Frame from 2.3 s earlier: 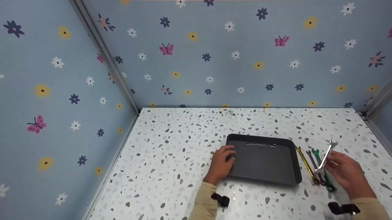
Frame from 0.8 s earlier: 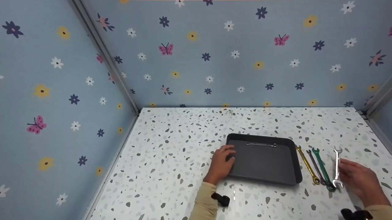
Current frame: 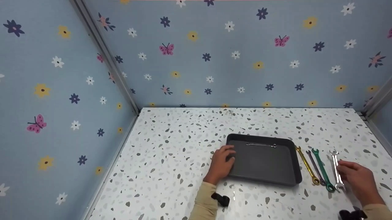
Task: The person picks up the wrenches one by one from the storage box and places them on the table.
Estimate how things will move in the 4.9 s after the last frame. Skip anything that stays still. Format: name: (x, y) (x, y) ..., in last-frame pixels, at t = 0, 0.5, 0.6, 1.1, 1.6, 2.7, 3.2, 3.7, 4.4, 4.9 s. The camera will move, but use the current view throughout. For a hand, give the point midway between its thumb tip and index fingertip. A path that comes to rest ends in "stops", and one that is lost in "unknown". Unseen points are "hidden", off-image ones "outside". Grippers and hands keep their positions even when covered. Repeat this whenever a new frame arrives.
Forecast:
right hand: (330, 162) (330, 161) (330, 162) (331, 162) (331, 162) (330, 161) (327, 161) (321, 159) (315, 157) (305, 149)

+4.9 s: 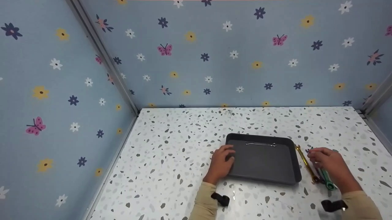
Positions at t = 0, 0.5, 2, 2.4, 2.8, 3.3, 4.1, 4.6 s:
right hand: (304, 148) (298, 145) (274, 138) (269, 137) (267, 137) (265, 135) (261, 136) (258, 138)

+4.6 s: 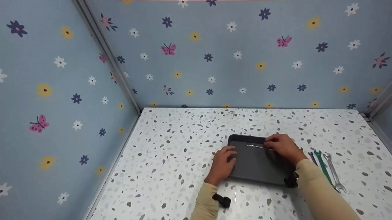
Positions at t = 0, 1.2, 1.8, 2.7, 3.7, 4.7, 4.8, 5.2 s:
right hand: (261, 140) (259, 143) (258, 146) (258, 149) (258, 150) (260, 149) (260, 148) (261, 146)

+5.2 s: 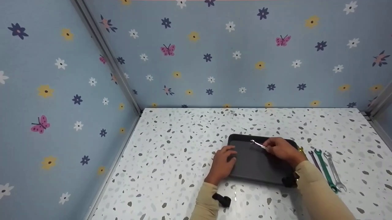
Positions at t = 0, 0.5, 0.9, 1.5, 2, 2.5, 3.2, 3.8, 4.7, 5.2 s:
small silver combination wrench: (265, 147) (265, 147) (265, 147) (265, 145) (268, 146) (274, 145) (278, 147) (282, 150) (292, 152) (301, 153)
right hand: (261, 145) (261, 145) (261, 144) (261, 142) (263, 142) (268, 142) (272, 143) (276, 145) (285, 147) (294, 147)

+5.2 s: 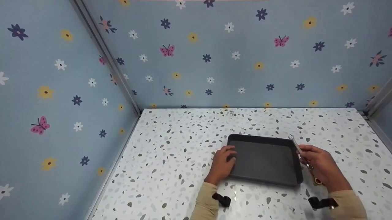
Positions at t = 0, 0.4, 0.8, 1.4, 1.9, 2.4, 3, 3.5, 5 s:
small silver combination wrench: (300, 152) (308, 155) (315, 157) (324, 162) (331, 164) (337, 166) (343, 167) (344, 169) (345, 171)
right hand: (293, 147) (301, 148) (308, 151) (315, 155) (321, 159) (329, 161) (337, 161) (341, 163) (344, 166)

